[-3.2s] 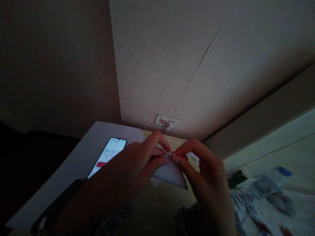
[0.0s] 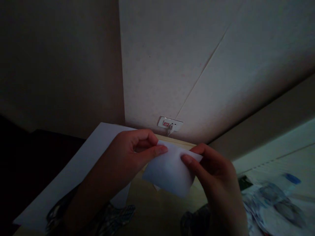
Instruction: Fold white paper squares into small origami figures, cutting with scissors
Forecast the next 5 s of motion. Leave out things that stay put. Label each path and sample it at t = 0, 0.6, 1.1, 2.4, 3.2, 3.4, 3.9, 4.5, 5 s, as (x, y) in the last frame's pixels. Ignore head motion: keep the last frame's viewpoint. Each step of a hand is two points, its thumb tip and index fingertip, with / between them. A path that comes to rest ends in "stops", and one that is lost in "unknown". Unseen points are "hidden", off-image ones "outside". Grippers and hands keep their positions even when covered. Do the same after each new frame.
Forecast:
white paper sheet with creases: (170, 168) (169, 170) (169, 170) (169, 151) (177, 174) (183, 178) (181, 182) (173, 166) (173, 160)
left hand: (168, 147)/(157, 157) (166, 145)/(155, 158) (164, 138)/(158, 149) (156, 130)/(154, 139) (170, 147)/(164, 158) (167, 155)/(161, 167) (167, 162)/(165, 174) (161, 147)/(158, 160) (155, 141)/(153, 150)
right hand: (181, 153)/(187, 167) (181, 153)/(187, 166) (191, 149)/(185, 153) (179, 160)/(178, 166) (186, 155)/(189, 163) (191, 152)/(191, 160) (192, 153)/(186, 164) (189, 154)/(188, 166) (192, 154)/(195, 174)

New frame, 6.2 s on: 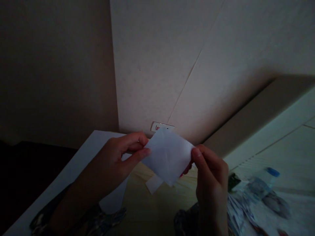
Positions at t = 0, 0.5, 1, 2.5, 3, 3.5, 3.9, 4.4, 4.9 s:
white paper sheet with creases: (167, 155) (162, 162) (171, 166) (148, 167) (151, 163) (150, 166) (148, 166) (148, 170) (156, 169)
left hand: (152, 150)/(149, 155) (151, 147)/(146, 152) (161, 151)/(156, 151) (142, 156)/(143, 158) (144, 154)/(148, 163) (145, 158)/(143, 165) (145, 158)/(142, 165) (147, 162)/(144, 169) (149, 167)/(143, 172)
right hand: (192, 148)/(186, 168) (182, 153)/(184, 177) (187, 159)/(189, 183) (161, 169)/(156, 165) (163, 168)/(161, 170) (161, 170)/(159, 168) (157, 172)/(157, 163) (147, 190)/(155, 159) (164, 166)/(162, 165)

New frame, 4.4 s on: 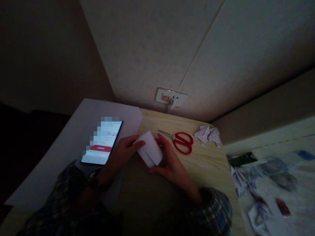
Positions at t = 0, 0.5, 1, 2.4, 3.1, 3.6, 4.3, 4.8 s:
white paper sheet with creases: (149, 149) (159, 149) (160, 158) (154, 152) (155, 170) (159, 174) (162, 174) (163, 178)
left hand: (147, 141)/(144, 147) (150, 147)/(142, 152) (142, 134)/(143, 128) (150, 148)/(151, 139) (154, 163)/(159, 154) (154, 170)/(163, 151) (160, 162)/(163, 151) unknown
right hand: (147, 170)/(157, 136) (169, 145)/(166, 143) (177, 159)/(173, 163) (173, 144)/(177, 134) (171, 146)/(168, 148) (169, 150)/(168, 155) (166, 150)/(164, 158) (167, 151)/(166, 158)

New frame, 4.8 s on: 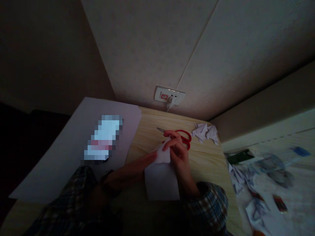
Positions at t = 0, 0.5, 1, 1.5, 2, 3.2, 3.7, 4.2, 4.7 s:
white paper sheet with creases: (161, 171) (160, 169) (157, 167) (156, 169) (151, 161) (157, 150) (157, 159) (155, 152) (154, 157)
right hand: (165, 146)/(164, 153) (166, 146)/(164, 153) (164, 147)/(162, 154) (167, 146)/(168, 139) (163, 156)/(157, 154) (163, 147)/(164, 150) (167, 143)/(168, 146) stops

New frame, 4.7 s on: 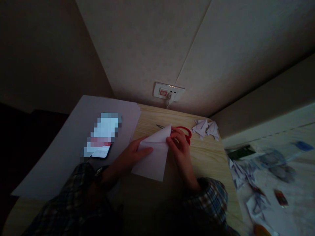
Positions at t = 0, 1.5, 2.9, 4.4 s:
left hand: (156, 148)/(156, 141) (152, 138)/(155, 138) (150, 137)/(153, 136) (146, 137)/(146, 146)
right hand: (168, 138)/(168, 141) (164, 140)/(167, 143) (162, 140)/(164, 145) (167, 139)/(169, 150)

